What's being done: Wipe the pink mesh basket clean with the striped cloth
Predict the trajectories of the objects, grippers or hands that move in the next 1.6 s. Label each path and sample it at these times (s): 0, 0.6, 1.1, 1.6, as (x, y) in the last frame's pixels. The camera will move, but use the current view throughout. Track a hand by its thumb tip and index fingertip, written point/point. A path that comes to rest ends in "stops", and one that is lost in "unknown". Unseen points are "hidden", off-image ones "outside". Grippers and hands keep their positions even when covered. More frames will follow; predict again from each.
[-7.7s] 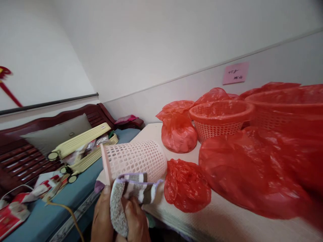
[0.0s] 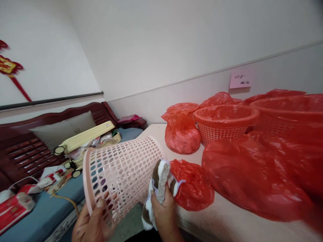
pink mesh basket: (124, 176) (143, 167) (136, 181) (130, 175)
striped cloth: (159, 188) (140, 195) hidden hidden
left hand: (99, 194)/(104, 191) (125, 194)/(127, 186) (119, 196)/(120, 192) (109, 182)/(115, 180)
right hand: (155, 189)/(158, 175) (132, 214)/(130, 192) unknown

